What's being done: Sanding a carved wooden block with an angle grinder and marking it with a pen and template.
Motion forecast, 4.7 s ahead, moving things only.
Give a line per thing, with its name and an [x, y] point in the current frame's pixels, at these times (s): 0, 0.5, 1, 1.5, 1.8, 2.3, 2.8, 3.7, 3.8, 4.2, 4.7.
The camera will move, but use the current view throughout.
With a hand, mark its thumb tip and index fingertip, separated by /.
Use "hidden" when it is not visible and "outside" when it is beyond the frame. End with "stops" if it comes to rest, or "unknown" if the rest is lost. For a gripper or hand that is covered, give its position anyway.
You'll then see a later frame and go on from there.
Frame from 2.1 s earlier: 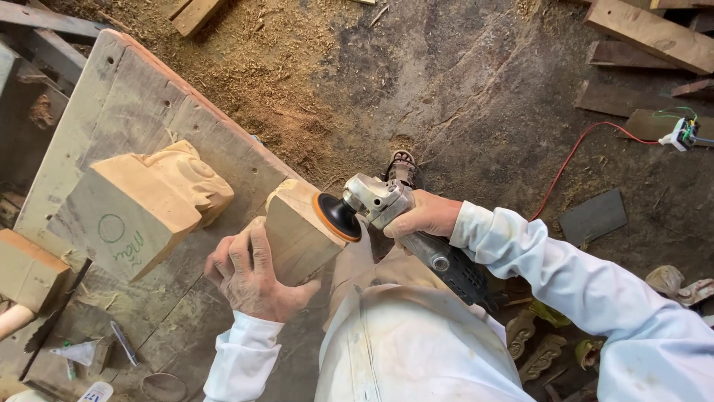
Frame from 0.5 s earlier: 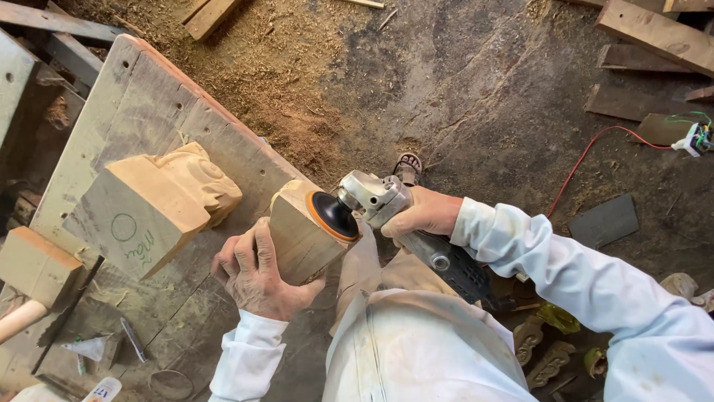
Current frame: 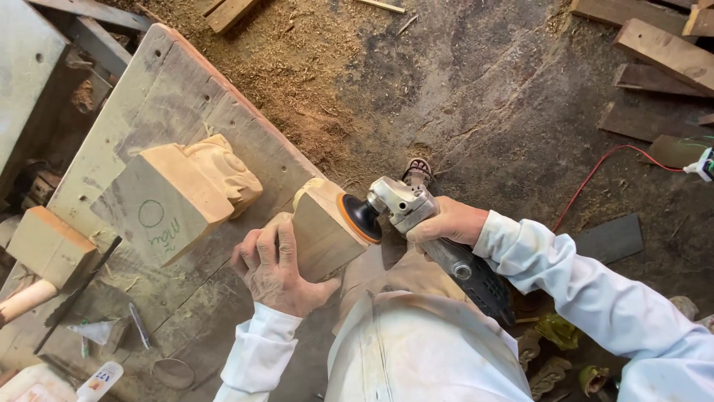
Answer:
angle grinder with sanding disc: [428, 234] [414, 226] [407, 221] [431, 230] [429, 224] [426, 226] [414, 222] [424, 237] [428, 238] [441, 251] [423, 242]
right hand: [407, 239]/[403, 234] [390, 233]/[382, 223] [384, 220]/[387, 216] [408, 229]/[411, 228] [406, 224]/[411, 225] [402, 231]/[408, 233] [388, 228]/[392, 227] [396, 235]/[380, 222] [405, 237]/[393, 227] [420, 255]/[414, 247] [402, 241]/[399, 234]

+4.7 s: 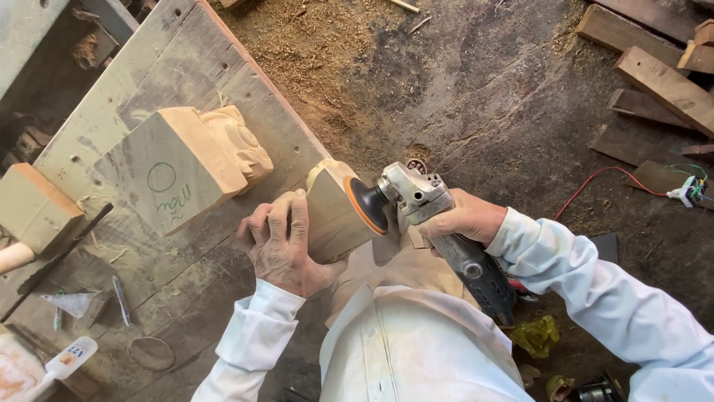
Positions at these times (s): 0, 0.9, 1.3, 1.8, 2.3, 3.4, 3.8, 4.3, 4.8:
angle grinder with sanding disc: [442, 232] [550, 249] [531, 317] outside [171, 363] [147, 299] [131, 311] stops
plain carved wooden block: [338, 214] [229, 309] [180, 292] [180, 292] [180, 292] [232, 323] [252, 309] [159, 344] [149, 317]
left hand: [342, 245]/[304, 190] [282, 299]/[203, 288] [242, 328]/[211, 333] outside/[300, 395] outside [191, 320]/[141, 324] [228, 350]/[215, 300] [166, 364]/[101, 362] [187, 312]/[93, 315]
right hand: [417, 231]/[412, 224] [555, 235]/[533, 231] [553, 320]/[518, 276] outside/[288, 381] [223, 361]/[210, 330] [256, 348]/[232, 314] [284, 323]/[294, 248] [213, 321]/[199, 290] [232, 211]/[148, 124]

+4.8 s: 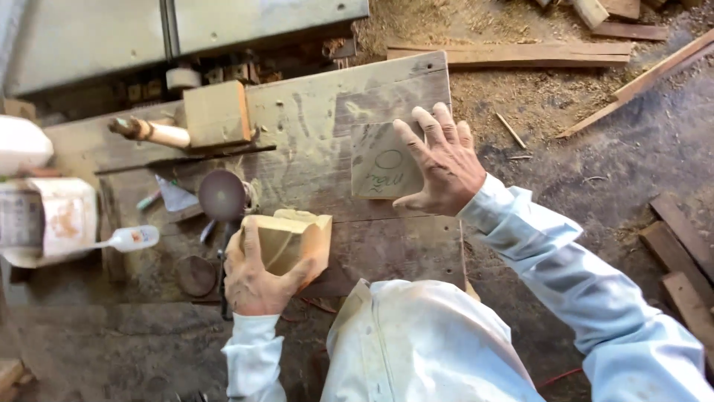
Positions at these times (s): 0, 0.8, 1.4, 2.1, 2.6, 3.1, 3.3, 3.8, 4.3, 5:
plain carved wooden block: [287, 246] [317, 279] [290, 294] [293, 239] [318, 240] [323, 189] [323, 195] [325, 254] [317, 248] [325, 248]
carved wooden block with green writing: [388, 162] [388, 162] [388, 162] [388, 162] [388, 162] [384, 166] [385, 189] [398, 243] [401, 244] [394, 245]
left hand: [313, 260]/[250, 218] [294, 313]/[254, 270] [293, 340]/[249, 291] [298, 257]/[243, 231] [336, 280]/[295, 248] [326, 243]/[311, 223] [333, 234]/[321, 215] [345, 248]/[339, 229] [349, 254]/[345, 236] [365, 258]/[364, 237]
right hand: [399, 209]/[397, 123] [356, 273]/[337, 251] [327, 308]/[312, 232] [335, 222]/[346, 228] [401, 235]/[403, 234] [405, 207]/[375, 123] [402, 232]/[371, 148] [417, 290]/[385, 211] [399, 281]/[438, 204] [404, 260]/[411, 223]

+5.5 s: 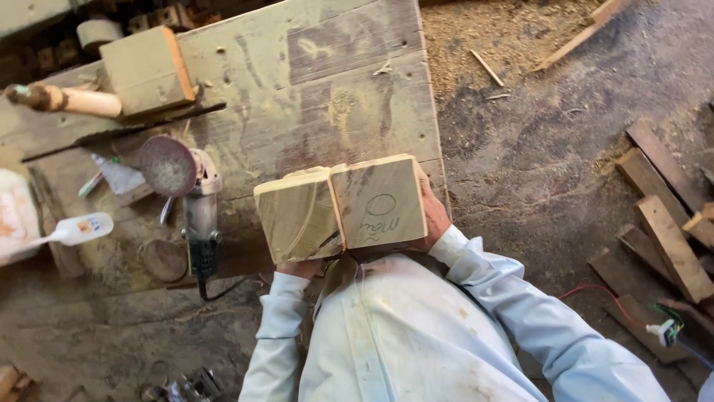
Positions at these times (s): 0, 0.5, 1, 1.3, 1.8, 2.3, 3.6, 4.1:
plain carved wooden block: [298, 217] [317, 215] [317, 215] [317, 215] [304, 218] [326, 203] [327, 186] [299, 222]
carved wooden block with green writing: [379, 203] [404, 199] [368, 214] [368, 214] [381, 207] [394, 195] [376, 207] [376, 207]
blue and white ballpoint pen: [166, 210] [166, 210] [114, 244] [278, 321] [463, 198] [468, 191] [507, 196] [468, 214]
left hand: [334, 234]/[329, 213] [186, 245]/[180, 238] [137, 261]/[135, 254] [260, 344]/[260, 334] [282, 255]/[263, 235] [320, 255]/[282, 249] [332, 241]/[327, 244] [313, 244]/[258, 239]
right hand: [389, 212]/[389, 175] [402, 221]/[411, 173] [490, 258]/[495, 247] [268, 331]/[257, 302] [413, 204]/[436, 207] [430, 190]/[450, 195] [485, 180]/[477, 187] [454, 216]/[428, 207]

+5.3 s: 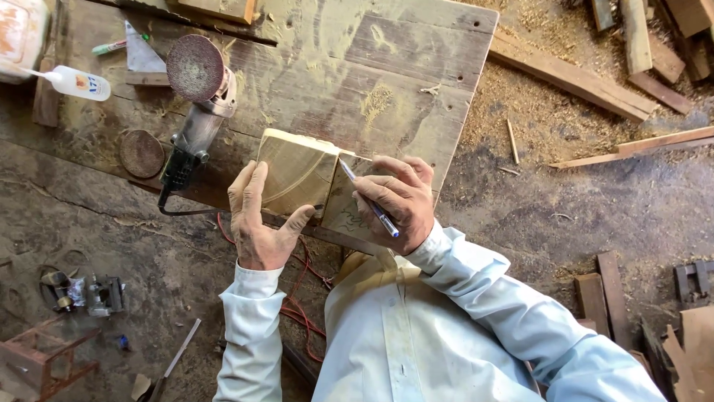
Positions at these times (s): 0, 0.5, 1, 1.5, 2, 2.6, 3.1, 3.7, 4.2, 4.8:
plain carved wooden block: [296, 176] [301, 176] [302, 177] [305, 176] [307, 177] [310, 175] [311, 173] [275, 156] [285, 189] [288, 187]
carved wooden block with green writing: [363, 199] [363, 199] [363, 199] [363, 199] [363, 199] [363, 199] [363, 199] [368, 198] [419, 55] [423, 57]
blue and white ballpoint pen: [369, 199] [365, 230] [356, 262] [366, 195] [363, 196] [353, 254] [358, 276] [409, 174] [470, 27] [397, 97]
left hand: [316, 206]/[264, 162] [315, 205]/[264, 161] [315, 206]/[266, 162] [314, 206]/[266, 163] [315, 208]/[265, 163] [313, 206]/[263, 162] [324, 212]/[266, 162] [271, 184]/[218, 137] [248, 204]/[247, 176] [223, 194]/[223, 178]
right hand: [356, 194]/[351, 185] [354, 225]/[338, 220] [353, 256]/[335, 243] [358, 196]/[348, 184] [358, 201]/[346, 187] [348, 245]/[330, 229] [382, 312]/[336, 284] [370, 254]/[389, 184] [397, 101]/[445, 33] [344, 214]/[371, 161]

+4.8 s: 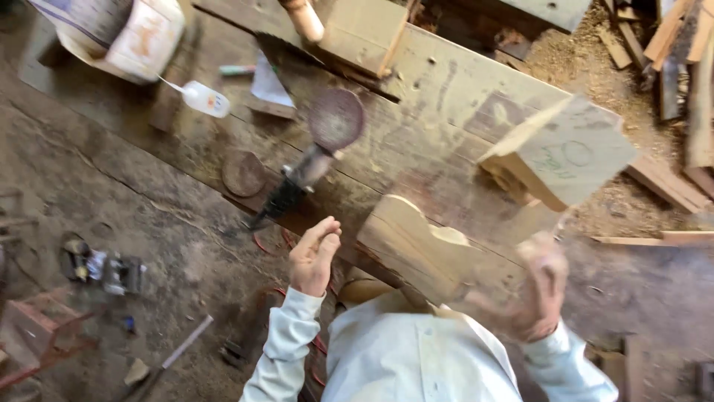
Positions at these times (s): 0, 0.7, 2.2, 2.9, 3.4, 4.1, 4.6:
plain carved wooden block: [415, 250] [408, 235] [387, 233] [387, 233] [388, 233] [394, 228] [401, 231]
blue and white ballpoint pen: [538, 187] [453, 215] [406, 234] [403, 239] [413, 255] [431, 236] [429, 276]
triangular metal template with wooden base: [271, 89] [268, 77] [293, 183] [295, 177] [294, 179] [300, 224] [304, 211]
left hand: [332, 234]/[332, 217] [278, 115]/[280, 98] [300, 212]/[292, 186] [301, 205]/[295, 179] [302, 207]/[297, 181] [302, 214]/[304, 224] [285, 204]/[304, 202]
right hand: [468, 288]/[519, 251] [407, 282]/[439, 215] [391, 223]/[393, 226] [392, 223]/[390, 230] [358, 269]/[402, 247] [378, 264]/[415, 230] [405, 265]/[425, 267]

